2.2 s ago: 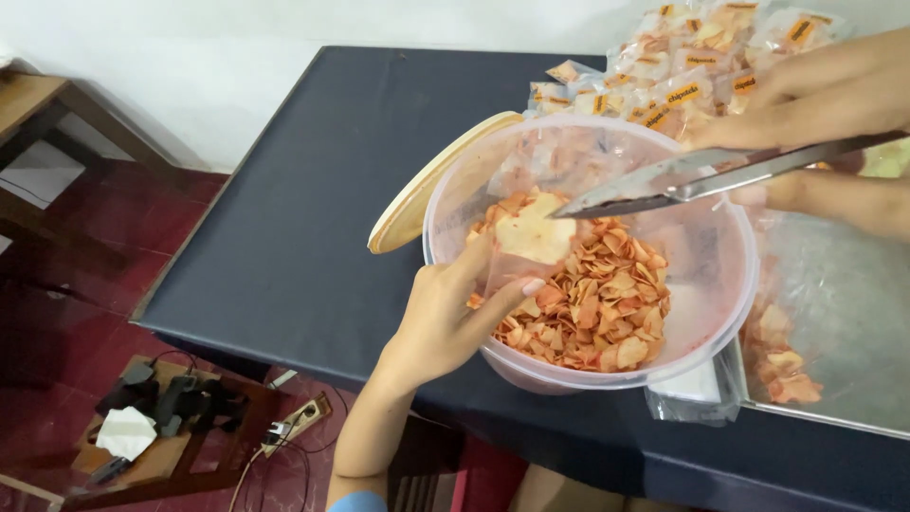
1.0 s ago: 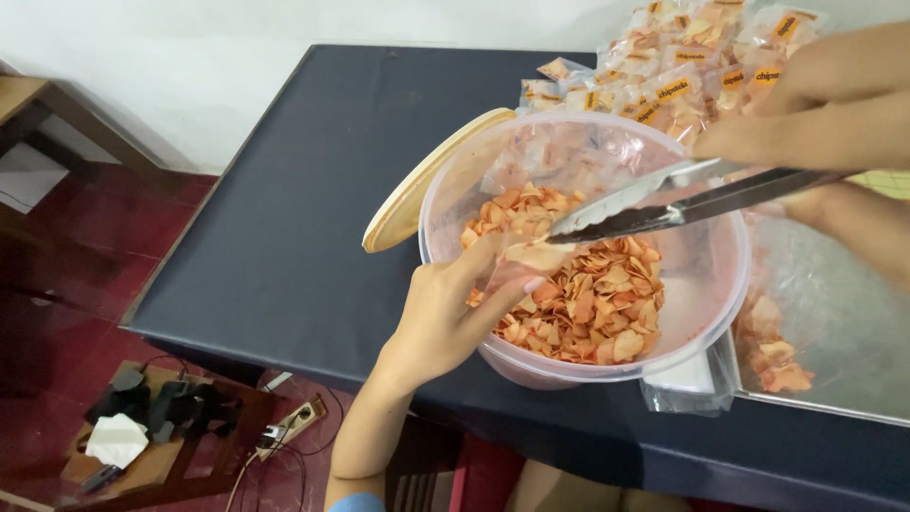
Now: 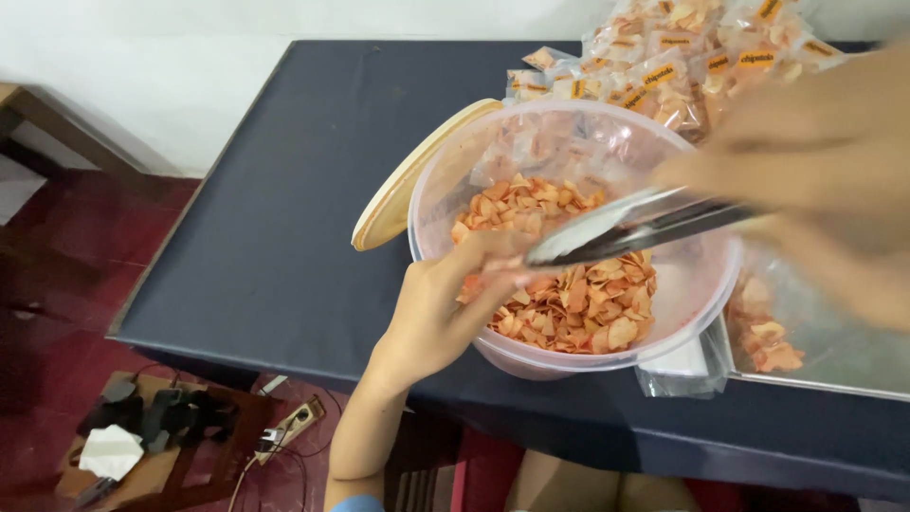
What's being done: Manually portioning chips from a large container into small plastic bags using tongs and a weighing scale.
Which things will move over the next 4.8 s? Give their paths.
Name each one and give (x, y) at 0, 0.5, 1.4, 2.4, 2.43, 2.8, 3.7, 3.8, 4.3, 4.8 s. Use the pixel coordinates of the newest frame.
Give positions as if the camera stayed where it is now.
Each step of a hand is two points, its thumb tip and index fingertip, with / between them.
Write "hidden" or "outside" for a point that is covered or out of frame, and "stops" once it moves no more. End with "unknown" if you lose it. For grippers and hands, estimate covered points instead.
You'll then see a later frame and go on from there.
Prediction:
metal tongs: (654, 220) (689, 190) (601, 240) (673, 217) (658, 234) (605, 238) stops
small clear bag with chips: (498, 273) (504, 267) (505, 275) (510, 265) (508, 266) (451, 280) outside outside outside outside
left hand: (519, 279)/(519, 245) (525, 284)/(504, 243) (530, 292)/(526, 254) (507, 260)/(519, 240) (507, 259)/(519, 238) (452, 277)/(459, 263) outside outside outside outside
right hand: (703, 205)/(704, 199) (749, 194)/(693, 143) (704, 215)/(635, 199) (687, 238)/(681, 171) (675, 251)/(674, 189) (660, 287)/(640, 205) outside outside outside outside

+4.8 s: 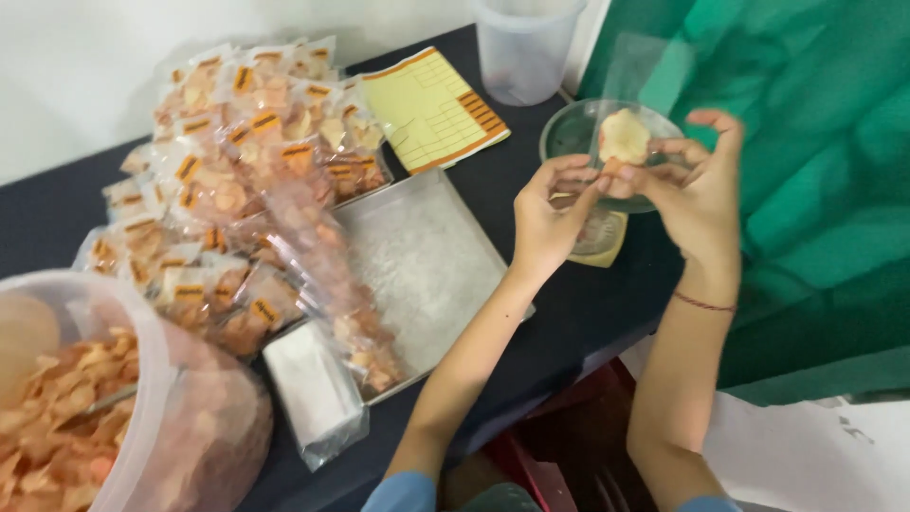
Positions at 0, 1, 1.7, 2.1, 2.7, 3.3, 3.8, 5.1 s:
small clear bag with chips: (624, 138) (603, 140) (614, 153) stops
left hand: (606, 184)/(589, 162) (603, 188)/(598, 160) (499, 144)/(561, 105) (392, 144)/(447, 84) (419, 157)/(473, 111) (430, 162)/(466, 204) (434, 164)/(463, 203) (443, 154)/(465, 195)
right hand: (623, 168)/(687, 114) (599, 174)/(612, 141) (523, 194)/(532, 119) (429, 278)/(427, 195) (448, 277)/(435, 200) (444, 271)/(444, 191) (444, 269)/(442, 192) (443, 263)/(442, 179)

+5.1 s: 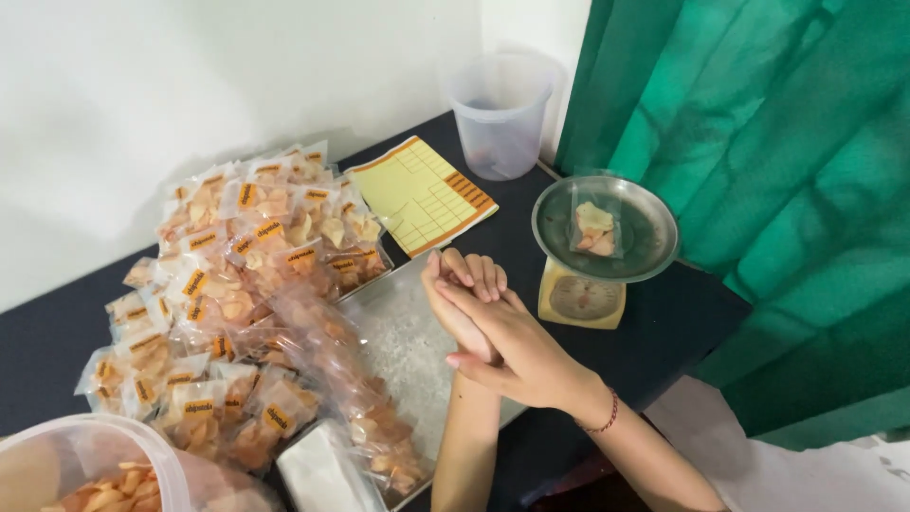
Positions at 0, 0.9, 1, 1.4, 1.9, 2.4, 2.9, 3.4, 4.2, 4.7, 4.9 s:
small clear bag with chips: (594, 223) (594, 223) (594, 223) (594, 223) (594, 223) (594, 223) (596, 225) (593, 226) (605, 230) (611, 227) (622, 211)
left hand: (436, 253)/(461, 287) (435, 258)/(463, 292) (436, 260)/(462, 293) (436, 261)/(463, 294) (438, 261)/(471, 278) (462, 245)/(503, 209) (520, 245)/(542, 214) (537, 242)/(556, 220) (560, 251)/(575, 233) (561, 253)/(581, 238) (554, 252)/(575, 234)
right hand: (449, 360)/(439, 281) (452, 364)/(441, 285) (452, 366)/(441, 288) (450, 369)/(440, 291) (460, 359)/(444, 292) (471, 339)/(467, 265) (586, 230)/(604, 204) (590, 245)/(611, 208) (594, 259)/(630, 200) (604, 257)/(664, 183) (610, 250)/(682, 176)

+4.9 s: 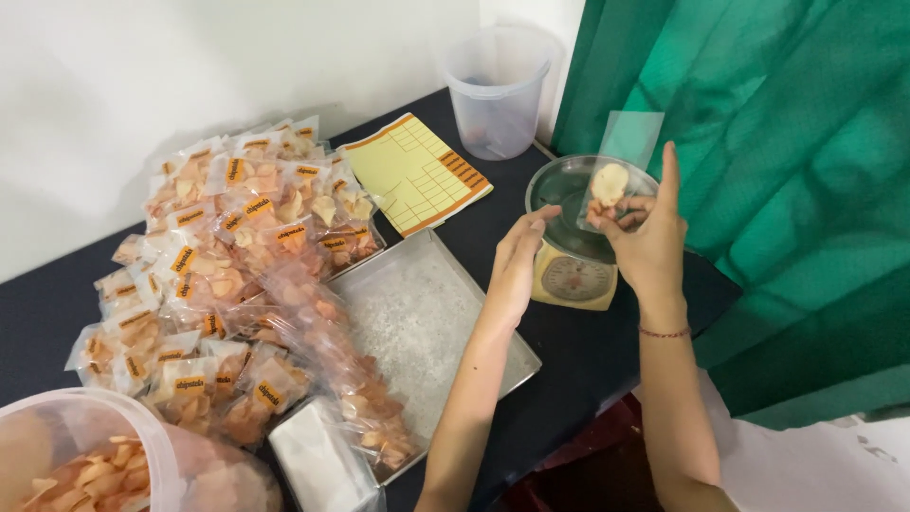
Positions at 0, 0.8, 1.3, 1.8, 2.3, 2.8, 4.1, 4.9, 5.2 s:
small clear bag with chips: (611, 182) (555, 196) (549, 202) (542, 213) (539, 226) (518, 261) (393, 320) (348, 268) (345, 267)
left hand: (541, 221)/(563, 204) (540, 221)/(521, 191) (534, 220)/(524, 202) (527, 225)/(523, 209) (522, 235)/(516, 223) (493, 279)/(492, 273) outside/(337, 500) (302, 467)/(295, 447) (306, 471)/(304, 439)
right hand: (599, 222)/(671, 147) (545, 247)/(577, 169) (555, 222)/(557, 201) (551, 231)/(552, 213) (547, 246)/(552, 226) (534, 273)/(542, 262) (405, 320)/(404, 315) (349, 272)/(355, 266) (346, 277)/(353, 265)

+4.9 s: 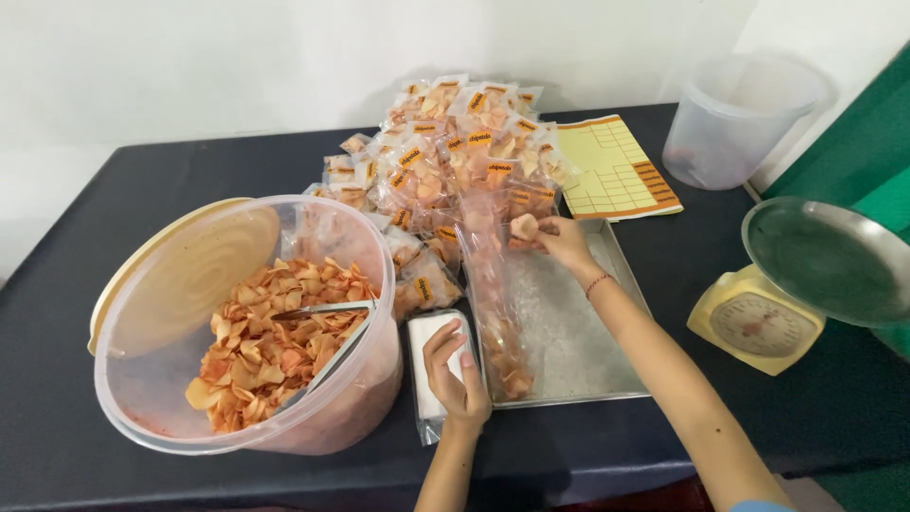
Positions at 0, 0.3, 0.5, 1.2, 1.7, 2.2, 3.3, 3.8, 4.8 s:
left hand: (462, 356)/(463, 337) (467, 360)/(471, 335) (470, 360)/(475, 333) (468, 362)/(476, 335) (459, 363)/(477, 348) (451, 445)/(480, 417) (405, 462)/(413, 444) (435, 443)/(428, 411) (425, 437)/(431, 410)
right hand: (525, 232)/(530, 229) (520, 234)/(528, 228) (519, 235)/(532, 224) (533, 234)/(530, 230) (560, 233)/(542, 232) (456, 504)/(422, 471) (440, 449)/(424, 441) (453, 457)/(442, 468) (452, 442)/(433, 424)

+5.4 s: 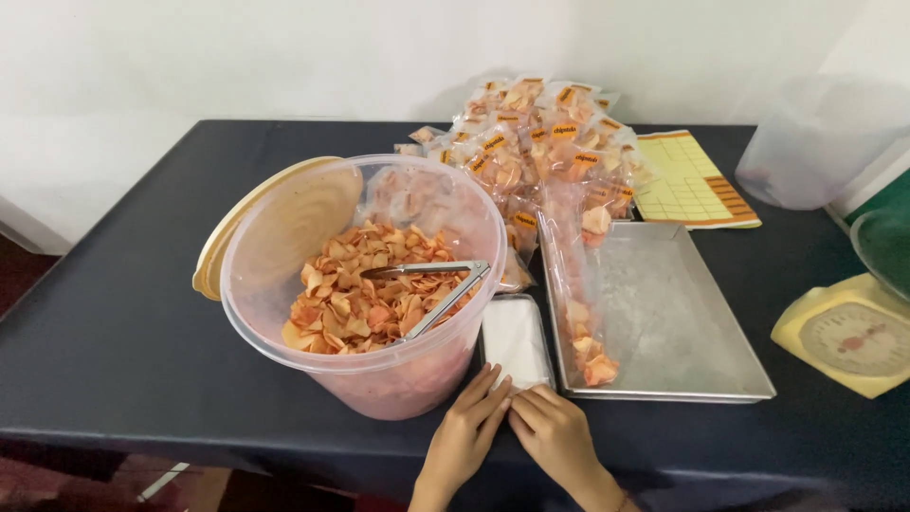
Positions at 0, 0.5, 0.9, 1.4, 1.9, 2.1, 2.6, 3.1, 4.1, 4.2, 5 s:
metal tongs: (435, 277) (435, 277) (435, 277) (435, 277) (435, 277) (435, 277) (435, 277) (435, 277) (435, 277) (435, 277) (406, 288)
empty clear plastic bag: hidden hidden hidden (520, 423) (553, 449) (510, 447) (526, 460) (502, 507) outside (5, 324) (97, 268)
left hand: (505, 407)/(511, 377) (504, 407)/(511, 376) (505, 409)/(512, 379) (517, 446)/(519, 400) (504, 447)/(515, 436) (493, 442)/(502, 421) (485, 453)/(491, 436) outside/(474, 487) (57, 328)/(78, 322) (58, 312)/(88, 309) (142, 260)/(160, 260)
right hand: (511, 400)/(509, 406) (517, 400)/(510, 398) (516, 399)/(512, 403) (527, 433)/(521, 431) (554, 472)/(584, 414) (551, 475)/(550, 461) (555, 461)/(559, 456) (570, 463)/(566, 463) (398, 308)/(386, 248) (416, 321)/(396, 260) (443, 342)/(430, 279)

